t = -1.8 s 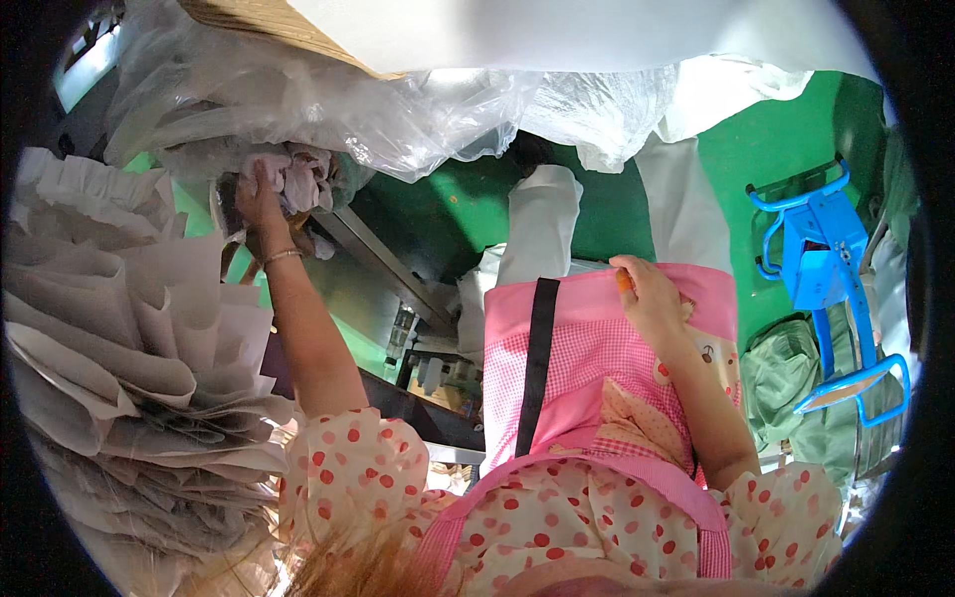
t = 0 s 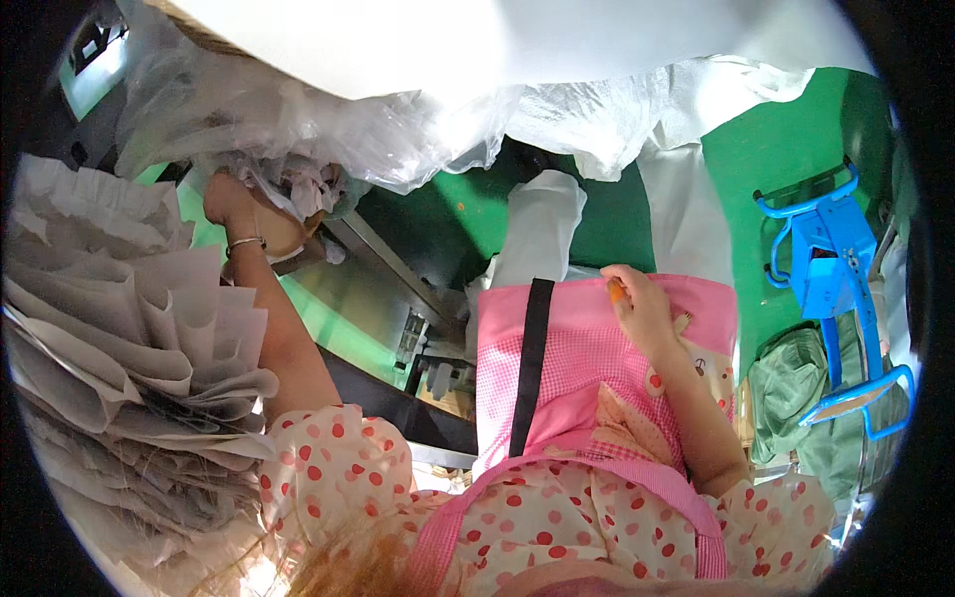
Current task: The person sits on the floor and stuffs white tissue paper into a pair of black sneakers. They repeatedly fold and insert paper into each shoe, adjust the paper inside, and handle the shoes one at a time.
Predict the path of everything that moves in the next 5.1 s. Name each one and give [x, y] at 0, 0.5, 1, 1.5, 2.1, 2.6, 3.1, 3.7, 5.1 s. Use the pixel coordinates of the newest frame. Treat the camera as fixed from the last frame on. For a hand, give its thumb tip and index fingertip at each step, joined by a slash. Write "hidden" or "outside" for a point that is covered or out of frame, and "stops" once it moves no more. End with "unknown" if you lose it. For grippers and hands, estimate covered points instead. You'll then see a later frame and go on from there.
black sneaker with hang tag: hidden hidden hidden [349, 526] [377, 408] [334, 444] [282, 519] [274, 545] [300, 554]
tissue-wrapped cardboard shoe insert: hidden hidden hidden [348, 529] [381, 415] [336, 450] [286, 523] [283, 549] [320, 558]
left hand: [235, 169]/[220, 159] [267, 170]/[259, 179] [477, 322]/[463, 290] [336, 503]/[324, 485] [389, 399]/[389, 402] [335, 422]/[336, 420] [295, 508]/[283, 507] [297, 532]/[294, 524] [324, 520]/[316, 520]
right hand: [612, 286]/[608, 273] [613, 281]/[608, 266] [650, 290]/[641, 271] [455, 394]/[410, 356] [265, 515]/[257, 505] [321, 436]/[319, 428] [241, 466]/[258, 456] [235, 512]/[245, 490] [303, 533]/[279, 496]

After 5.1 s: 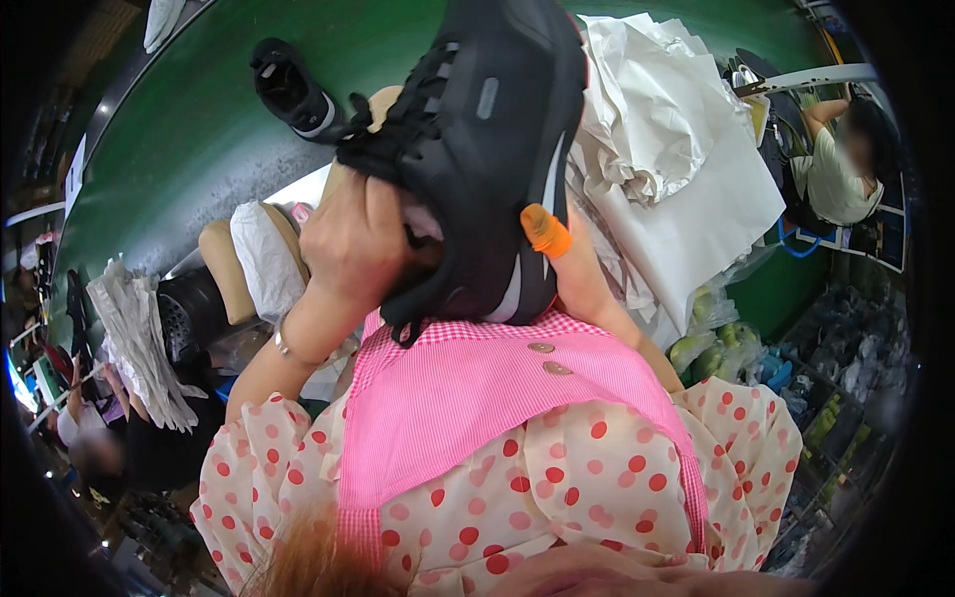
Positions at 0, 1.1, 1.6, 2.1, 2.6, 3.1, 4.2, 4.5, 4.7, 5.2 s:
black sneaker with hang tag: [480, 164] [499, 170] [495, 160] [486, 171] [422, 170] [567, 165] [593, 42] outside outside [417, 32]
tissue-wrapped cardboard shoe insert: [422, 221] [452, 189] hidden hidden hidden hidden [273, 136] [227, 115] [210, 90] [232, 35]
left hand: [413, 195]/[381, 155] [396, 192]/[432, 206] [392, 205]/[449, 196] [378, 231]/[429, 226] unknown
right hand: [521, 209]/[525, 153] [554, 189]/[532, 157] [505, 297]/[553, 166] [504, 342]/[509, 155] [490, 332]/[528, 132] [567, 294]/[603, 89] outside outside outside outside

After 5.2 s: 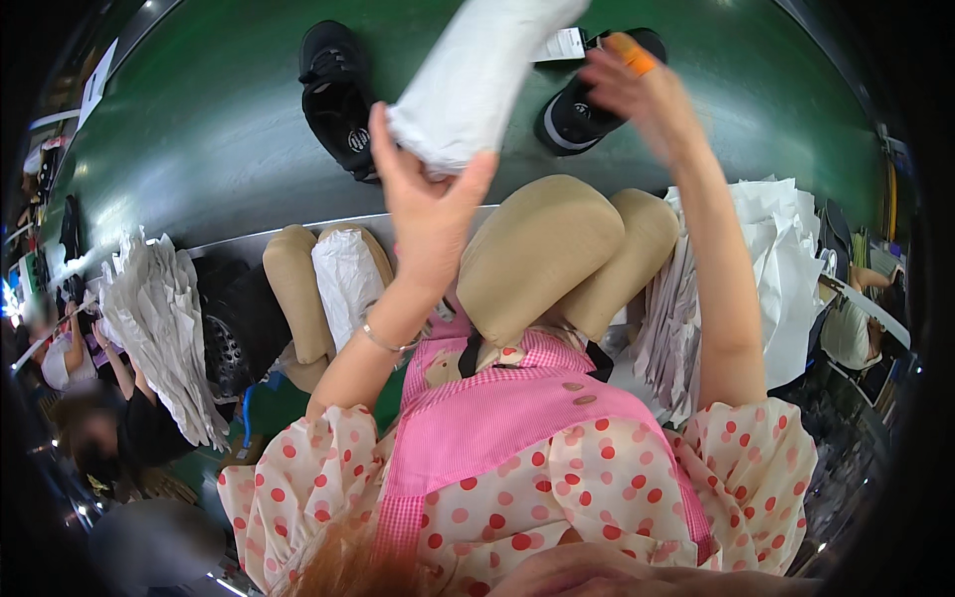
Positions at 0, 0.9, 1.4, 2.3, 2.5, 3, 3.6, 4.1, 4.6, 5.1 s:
black sneaker: [337, 99] [352, 88] [494, 84] [514, 114] [513, 115] [505, 118] [488, 108] [498, 112] [513, 118] [513, 118]
tissue-wrapped cardboard shoe insert: [477, 72] [687, 209] [720, 214] [719, 236] [711, 231] [707, 227] [676, 197] [585, 131] [658, 252] [654, 326]
large crumpled white tissue sheet: [768, 254] [768, 254] [768, 254] [768, 254] [768, 254] [768, 254] [768, 254] [768, 254] [750, 273] [730, 267]
left hand: [492, 161]/[388, 112] [414, 91]/[386, 88] [526, 91]/[503, 65] [522, 41]/[520, 57] [519, 40]/[518, 55] [511, 41]/[510, 55] [494, 39]/[488, 35] [559, 88]/[568, 71] [648, 217]/[674, 203] [679, 289]/[677, 282]
right hand: [624, 57]/[611, 40] [746, 243]/[726, 216] [759, 260]/[748, 229] [748, 275]/[737, 266] [744, 266]/[735, 261] [740, 261]/[735, 256] [704, 228]/[705, 217] [684, 258]/[721, 212] [731, 314]/[736, 299] [722, 317]/[747, 310]

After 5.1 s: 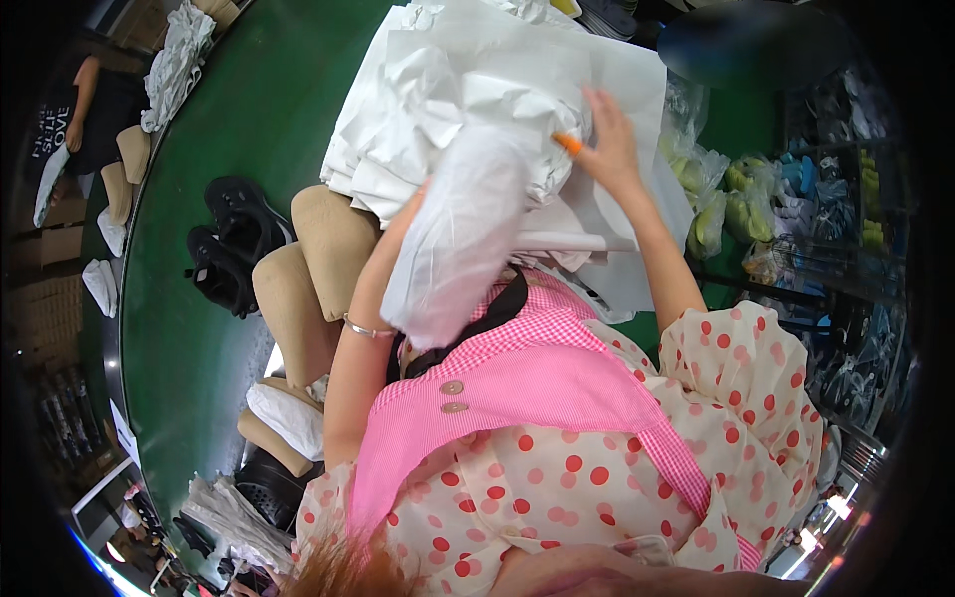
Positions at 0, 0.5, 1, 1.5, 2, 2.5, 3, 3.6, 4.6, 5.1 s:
tissue-wrapped cardboard shoe insert: [460, 236] [312, 261] [366, 236] [288, 201] [263, 154] [328, 137] [330, 145] [272, 134] [237, 160] [217, 178]
large crumpled white tissue sheet: [485, 104] [405, 131] [385, 87] [450, 91] [519, 109] [555, 119] [519, 112] [533, 105] [410, 119] [407, 95]
left hand: [418, 194]/[438, 184] [286, 227]/[315, 206] [310, 229]/[313, 205] [260, 227]/[254, 206] [232, 160]/[249, 150] [307, 101]/[332, 105] [314, 129]/[331, 126] [253, 99]/[267, 98] [401, 105]/[424, 105] [184, 165]/[217, 147]
right hand: [553, 137]/[568, 99] [492, 122]/[488, 101] [383, 141]/[371, 127] [603, 33]/[590, 26] [728, 105]/[718, 104] [746, 69]/[740, 61] [713, 99]/[710, 95] [745, 80]/[743, 85] [478, 59]/[490, 68] [397, 11]/outside

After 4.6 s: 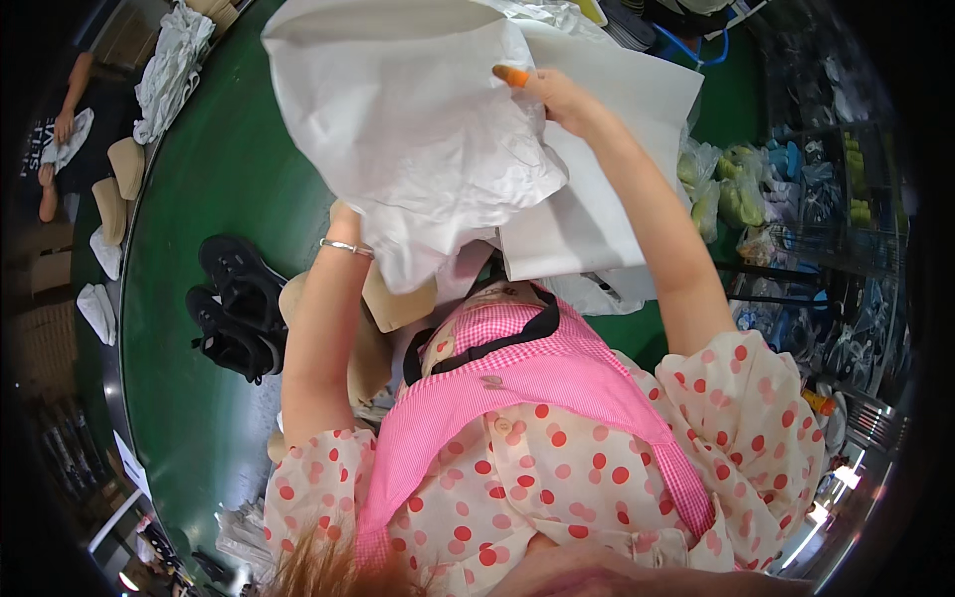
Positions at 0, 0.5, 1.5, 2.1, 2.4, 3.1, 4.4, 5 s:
tissue-wrapped cardboard shoe insert: [239, 205] [219, 233] [316, 178] [277, 191] [124, 225] [315, 325] [344, 142] [332, 167]
large crumpled white tissue sheet: [418, 134] [417, 113] [220, 102] [373, 80] [385, 126] [306, 271] [385, 229] [390, 257]
left hand: [417, 127]/[441, 125] [178, 222]/[213, 195] [233, 147]/[255, 116] [210, 171]/[226, 157] [77, 236]/[84, 211] [213, 214]/[258, 224] [236, 141]/[196, 113] [220, 184]/[245, 136]
right hand: [497, 73]/[505, 80] [412, 20]/[436, 2] [263, 133]/[221, 101] [423, 30]/[410, 17] [477, 34]/[413, 24] [285, 74]/[287, 18] [316, 164]/[389, 24] [357, 134]/[357, 116]

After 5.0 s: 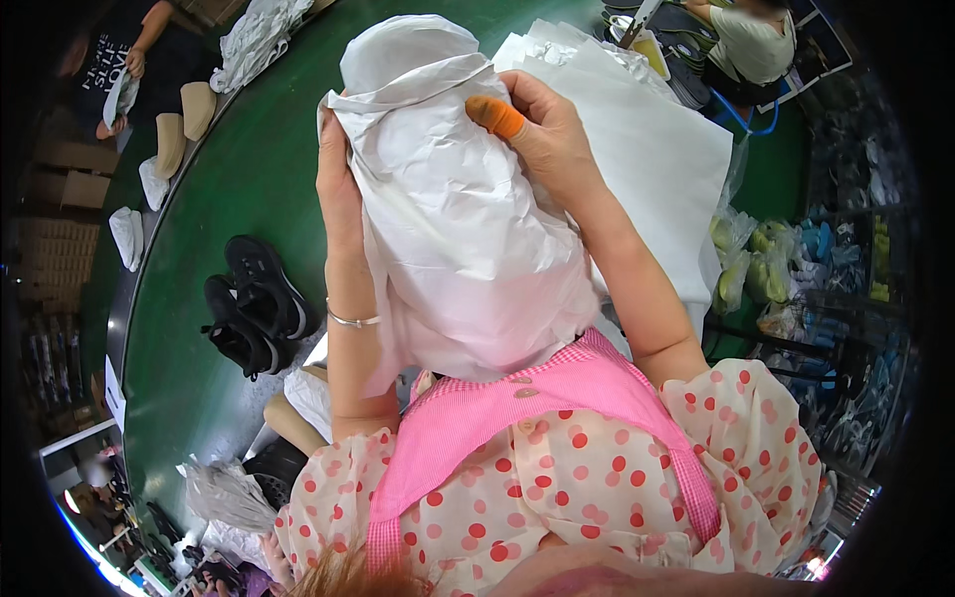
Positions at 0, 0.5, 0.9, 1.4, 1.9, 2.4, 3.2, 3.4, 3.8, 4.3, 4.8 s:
black sneaker with hang tag: [269, 285] [269, 285] [269, 285] [269, 285] [266, 313] [367, 149] [377, 138] [386, 129] stops
black sneaker: [240, 327] [240, 327] [240, 327] [240, 327] [229, 332] [317, 156] hidden hidden hidden hidden hidden
tissue-wrapped cardboard shoe insert: [433, 134] [424, 165] [455, 178] [552, 120] [582, 128] [549, 136] [512, 139] [527, 129] [514, 163] [488, 190] [513, 175]
large crumpled white tissue sheet: [463, 224] [446, 231] [469, 233] [539, 168] [569, 177] [527, 165] [504, 175] [517, 166] [509, 195] [490, 221] [515, 202]
left hand: [324, 121]/[356, 91] [310, 144]/[349, 113] [366, 99]/[380, 89] [350, 128]/[343, 88] [258, 346]/[251, 345] [344, 162]/[328, 164] [474, 43]/[469, 8] [501, 67]/[475, 41] [469, 62]/[499, 57] [390, 86]/[439, 74] [476, 117]/[441, 85]
right hand: [470, 108]/[464, 99] [478, 81]/[500, 60] [459, 145]/[462, 109] [600, 64]/[606, 42] [634, 96]/[642, 78] [600, 106]/[615, 87] [546, 102]/[563, 78] [551, 57]/[570, 43] [525, 57]/[523, 18] [524, 75]/[506, 63] [524, 45]/[555, 41]

